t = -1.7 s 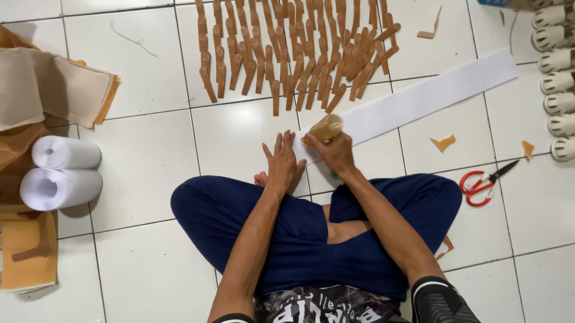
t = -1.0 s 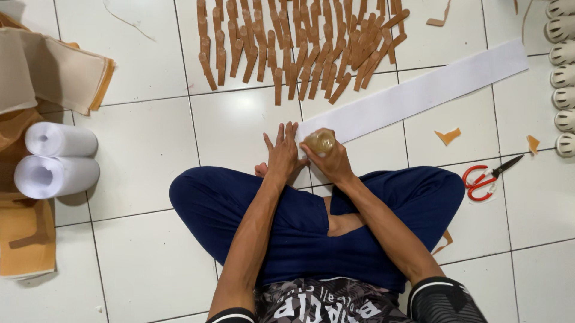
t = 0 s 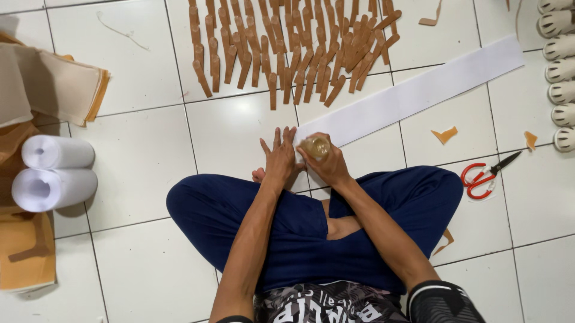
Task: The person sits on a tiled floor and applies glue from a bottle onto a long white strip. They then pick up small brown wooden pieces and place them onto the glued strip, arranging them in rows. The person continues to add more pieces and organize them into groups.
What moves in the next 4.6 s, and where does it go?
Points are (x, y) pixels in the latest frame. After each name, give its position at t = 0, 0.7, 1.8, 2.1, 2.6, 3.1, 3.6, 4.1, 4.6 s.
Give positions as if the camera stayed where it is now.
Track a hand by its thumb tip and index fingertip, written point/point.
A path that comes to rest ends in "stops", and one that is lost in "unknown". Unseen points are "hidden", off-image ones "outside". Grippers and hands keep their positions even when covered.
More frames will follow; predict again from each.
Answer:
clear bottle of yellow glue: (314, 148) (361, 126) (406, 139) (390, 139) (337, 110) (432, 138) (374, 137) (401, 130) (423, 113)
long white strip: (410, 95) (410, 95) (408, 104) (391, 111) (384, 114) (361, 125) (367, 128) (333, 130) (331, 126)
left hand: (305, 169)/(292, 128) (304, 162)/(290, 129) (300, 153)/(286, 117) (280, 166)/(280, 117) (274, 171)/(272, 125) (271, 162)/(263, 120) (292, 160)/(291, 117) (281, 161)/(278, 119) (283, 162)/(281, 117)
right hand: (299, 151)/(310, 137) (343, 127)/(349, 126) (399, 136)/(408, 131) (374, 137)/(381, 129) (326, 114)/(334, 103) (416, 132)/(421, 131) (360, 138)/(378, 129) (382, 128)/(385, 128) (407, 111)/(417, 112)

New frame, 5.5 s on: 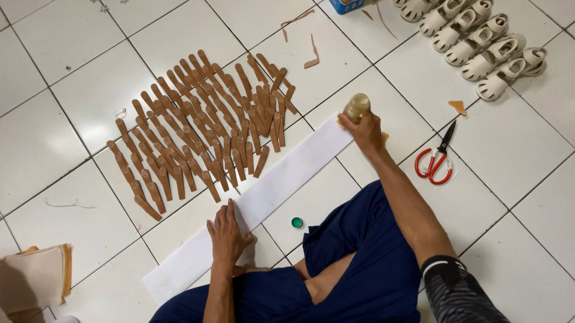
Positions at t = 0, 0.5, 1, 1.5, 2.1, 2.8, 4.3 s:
clear bottle of yellow glue: (355, 109) (369, 109) (382, 117) (337, 178) (318, 188) (317, 191) (116, 244)
green bottle cap: (296, 223) (296, 223) (296, 223) (296, 223) (282, 215) (297, 226) (89, 245)
left hand: (251, 238)/(229, 202) (252, 240)/(229, 203) (252, 232)/(231, 198) (297, 228)/(290, 208) (289, 220)/(279, 206) (305, 234)/(301, 212) (113, 224)/(98, 230)
right hand: (342, 113)/(357, 104) (352, 114)/(367, 107) (364, 121)/(375, 117) (345, 170)/(330, 173) (314, 186)/(309, 187) (314, 184)/(309, 191) (289, 213)/(292, 209)

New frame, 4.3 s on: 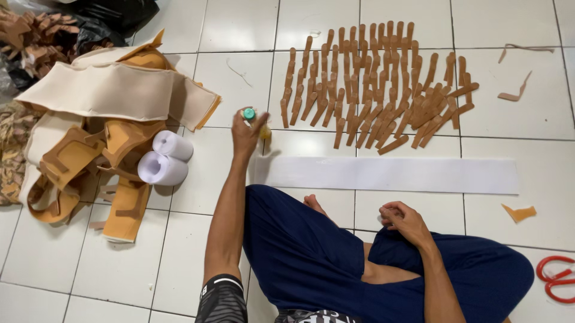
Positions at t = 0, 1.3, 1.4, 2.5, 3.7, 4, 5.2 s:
clear bottle of yellow glue: (258, 127) (193, 138) stops
green bottle cap: (249, 114) (173, 127) stops
left hand: (268, 112)/(254, 109) (322, 158)/(327, 151) (356, 184)/(355, 168) (381, 208)/(376, 209) (378, 204)/(373, 201) (382, 203)/(381, 200) (379, 199)/(376, 201)
right hand: (383, 210)/(384, 209) (393, 198)/(390, 210) (391, 198)/(383, 207) (381, 201)/(379, 202) (385, 200)/(378, 200) (391, 199)/(380, 199) (391, 200)/(378, 198)

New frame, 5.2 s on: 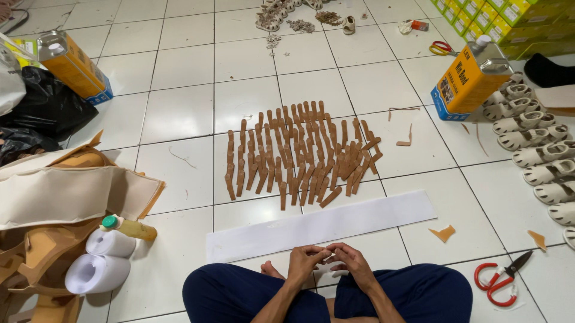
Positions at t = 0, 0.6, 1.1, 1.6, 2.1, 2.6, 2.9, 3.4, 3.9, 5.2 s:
left hand: (328, 251)/(327, 254) (331, 251)/(335, 250) (330, 251)/(332, 251) (326, 249)/(324, 251) (326, 250)/(325, 251) (321, 249)/(317, 253) (310, 245)/(303, 226) (280, 267)/(275, 224) (296, 249)/(291, 226) (321, 252)/(322, 237)
right hand: (337, 249)/(327, 250) (343, 247)/(331, 248) (344, 248)/(329, 248) (338, 251)/(327, 248) (337, 251)/(326, 249) (335, 254)/(326, 250) (331, 255)/(331, 251) (328, 259)/(330, 256) (330, 259)/(331, 260) (334, 254)/(336, 254)

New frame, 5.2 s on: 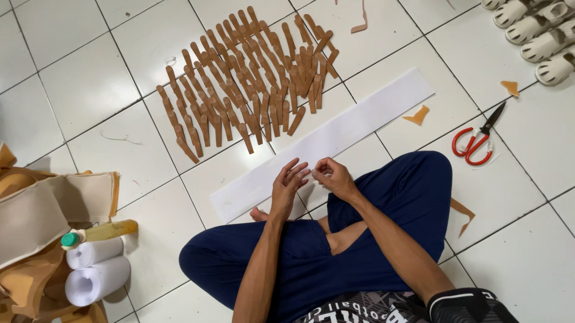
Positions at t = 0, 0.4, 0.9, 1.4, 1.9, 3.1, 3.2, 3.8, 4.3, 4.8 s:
long white strip: (323, 144) (323, 144) (323, 144) (323, 144) (323, 144) (281, 170) (277, 172) (240, 191) (239, 192) (232, 198)
left hand: (300, 176)/(297, 161) (305, 175)/(307, 169) (305, 174)/(306, 166) (271, 201)/(256, 165) (250, 199)/(227, 169) (256, 208)/(233, 172) (262, 208)/(239, 169) (269, 189)/(251, 162) (267, 122)/(262, 109) (258, 146)/(254, 141)
right hand: (313, 173)/(316, 171) (311, 177)/(310, 173) (316, 169)/(311, 167) (308, 178)/(311, 170) (335, 150)/(344, 141) (387, 114)/(400, 106) (370, 127)/(383, 113) (332, 151)/(339, 129) (327, 137)/(333, 124) (295, 125)/(312, 108)

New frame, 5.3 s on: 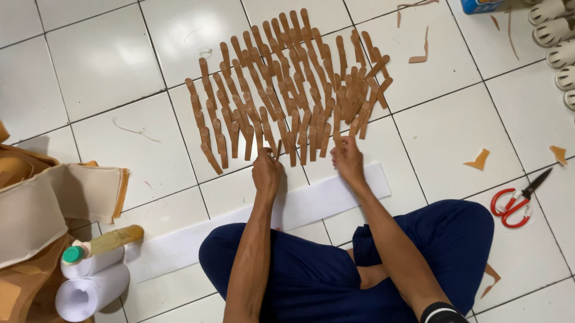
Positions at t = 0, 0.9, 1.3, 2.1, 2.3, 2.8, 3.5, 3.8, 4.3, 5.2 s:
small brown strap piece: (338, 142) (310, 171) (311, 168) (311, 168) (311, 168) (311, 168) (311, 168) (311, 168) hidden hidden
left hand: (276, 162)/(269, 151) (293, 160)/(286, 158) (298, 156)/(295, 154) (292, 150)/(287, 153) (293, 149)/(286, 148) (292, 149)/(284, 143) (306, 157)/(300, 147) (304, 144)/(293, 129) (304, 152)/(291, 140) (319, 133)/(315, 127)
right hand: (335, 145)/(336, 143) (304, 167)/(313, 164) (299, 147)/(300, 152) (299, 143)/(311, 133) (297, 138)/(304, 139) (307, 128)/(314, 129) (320, 122)/(320, 125) (356, 133)/(360, 138) (323, 138)/(333, 142) (323, 131)/(332, 117)

